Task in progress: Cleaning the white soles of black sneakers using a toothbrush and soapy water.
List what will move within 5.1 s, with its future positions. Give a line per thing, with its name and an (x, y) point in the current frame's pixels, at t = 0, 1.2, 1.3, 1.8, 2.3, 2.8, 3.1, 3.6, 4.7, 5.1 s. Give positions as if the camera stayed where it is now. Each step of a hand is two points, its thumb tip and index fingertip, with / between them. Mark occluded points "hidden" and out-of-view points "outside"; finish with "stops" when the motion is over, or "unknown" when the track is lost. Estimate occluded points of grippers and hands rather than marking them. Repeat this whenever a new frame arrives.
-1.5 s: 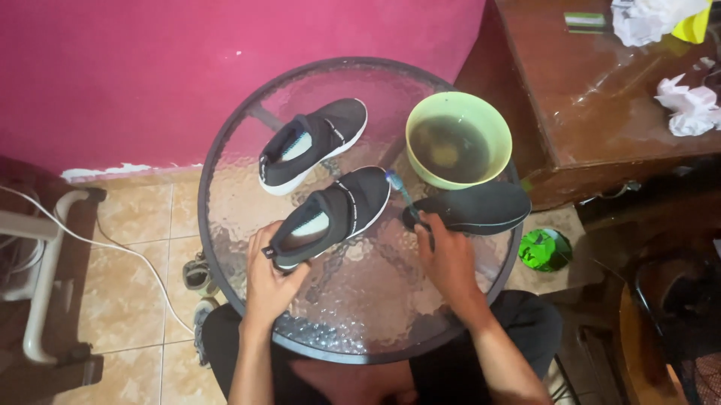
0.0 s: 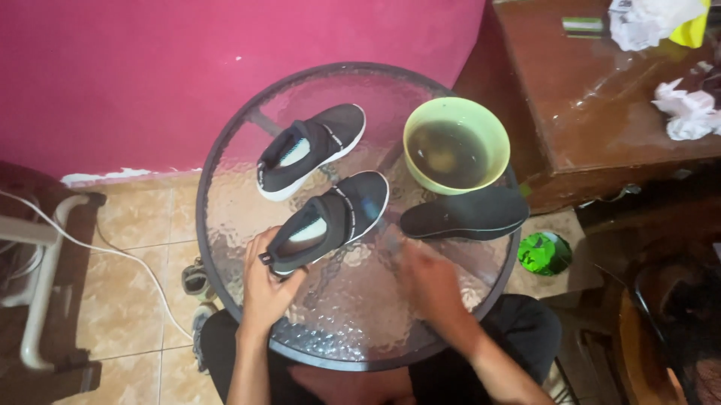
blue toothbrush: (390, 234) (375, 212) (391, 201) (405, 200) (408, 204) (400, 211) (409, 208) (389, 212) (380, 223) (341, 256)
left hand: (302, 269)/(286, 230) (303, 269)/(289, 229) (304, 268)/(289, 228) (301, 267)/(290, 231) (297, 270)/(294, 233) (291, 278)/(294, 235) (303, 280)/(297, 239) (280, 289)/(313, 245) (313, 277)/(319, 236) (294, 277)/(290, 223)
right hand: (399, 262)/(400, 245) (390, 238)/(390, 219) (391, 229)/(393, 212) (405, 219)/(407, 206) (407, 227)/(411, 215) (401, 240)/(403, 225) (413, 228)/(416, 212) (396, 243)/(392, 236) (391, 256)/(385, 237) (376, 278)/(363, 258)

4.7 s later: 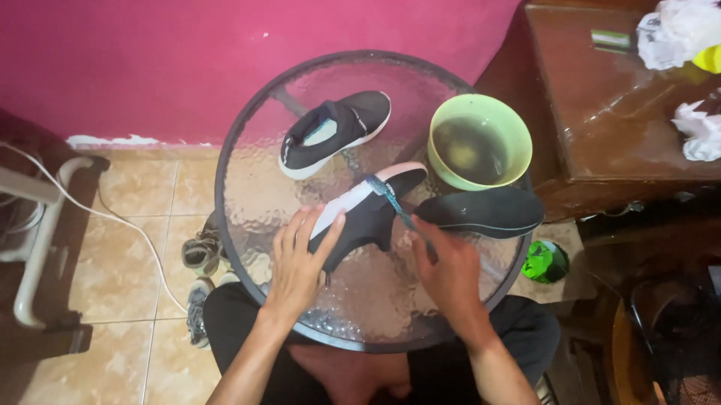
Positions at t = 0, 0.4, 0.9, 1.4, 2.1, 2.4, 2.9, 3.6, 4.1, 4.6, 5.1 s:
blue toothbrush: (401, 214) (359, 243) (368, 245) (396, 222) (369, 243) (372, 235) (367, 240) (405, 216) (373, 238) (376, 234) (385, 241)
left hand: (331, 262)/(342, 220) (309, 261)/(314, 206) (294, 265)/(313, 206) (298, 265)/(316, 208) (319, 250)/(317, 208) (322, 253)/(315, 207) (304, 262)/(312, 205) (311, 263)/(313, 203) (307, 266)/(312, 200) (304, 264)/(304, 204) (301, 265)/(301, 200)
right hand: (409, 248)/(406, 227) (392, 267)/(381, 246) (390, 267)/(381, 240) (410, 266)/(402, 245) (389, 263)/(387, 250) (392, 255)/(390, 243) (397, 263)/(390, 240) (421, 249)/(418, 225) (393, 265)/(387, 242) (386, 269)/(379, 246) (390, 270)/(388, 247)

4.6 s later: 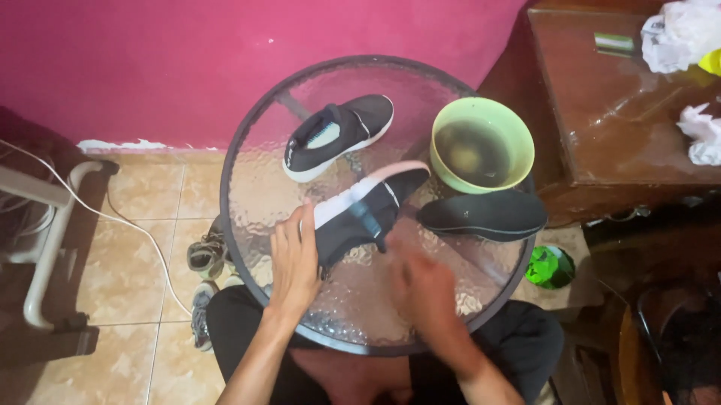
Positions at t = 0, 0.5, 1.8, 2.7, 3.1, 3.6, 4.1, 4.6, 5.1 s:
blue toothbrush: (380, 234) (388, 242) (353, 264) (378, 220) (340, 259) (331, 268) (333, 274) (475, 181) (478, 180)
left hand: (308, 264)/(309, 204) (305, 265)/(306, 200) (310, 260)/(309, 202) (306, 261)/(300, 209) (306, 261)/(294, 206) (313, 254)/(293, 213) (307, 254)/(307, 216) (310, 243)/(311, 217) (312, 246)/(309, 215)
right hand: (389, 270)/(382, 246) (393, 270)/(391, 247) (376, 279)/(375, 262) (382, 249)/(379, 234) (363, 278)/(356, 255) (358, 287)/(349, 269) (356, 290)/(354, 273) (480, 214)/(483, 187) (493, 196)/(486, 180)

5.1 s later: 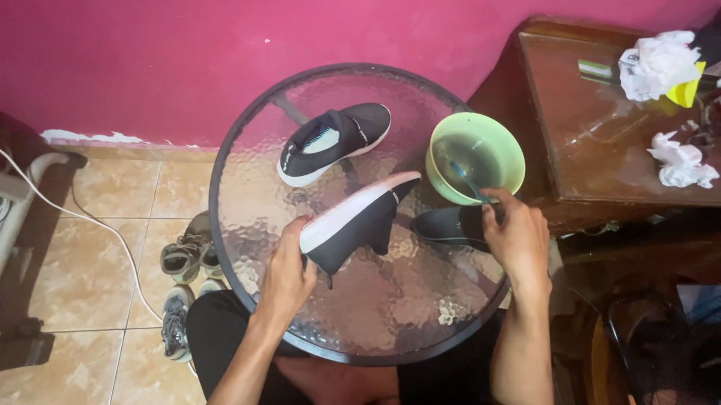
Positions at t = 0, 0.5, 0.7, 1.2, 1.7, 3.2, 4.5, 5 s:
blue toothbrush: (475, 191) (493, 192) (498, 203) (334, 275) (337, 267) (334, 273) (331, 280) (344, 275)
right hand: (489, 208)/(483, 192) (500, 224)/(494, 208) (500, 238)/(497, 221) (361, 298)/(357, 280) (356, 288)/(352, 275) (354, 293)/(347, 282) (353, 298)/(350, 300) (363, 298)/(361, 286)

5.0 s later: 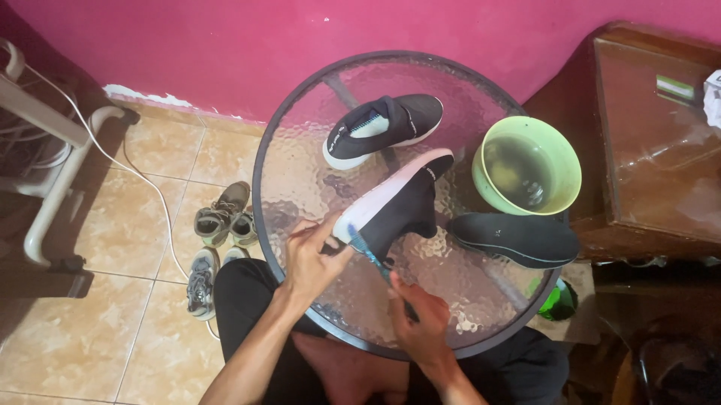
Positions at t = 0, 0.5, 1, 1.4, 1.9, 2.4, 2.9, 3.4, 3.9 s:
blue toothbrush: (377, 264) (376, 267) (378, 267) (371, 265) (368, 266) (365, 266) (362, 267) (356, 268) (389, 259)
left hand: (346, 241)/(346, 213) (344, 239)/(346, 213) (339, 244)/(345, 212) (342, 239)/(344, 212) (343, 239)/(343, 213) (341, 241)/(342, 213) (338, 246)/(341, 212) (330, 243)/(343, 213) (341, 241)/(346, 214)
right hand: (393, 291)/(393, 278) (397, 290)/(390, 276) (396, 288)/(391, 288) (395, 287)/(386, 277) (391, 286)/(384, 277) (391, 283)/(381, 276) (391, 285)/(380, 276) (384, 289)/(374, 277) (402, 286)/(402, 270)

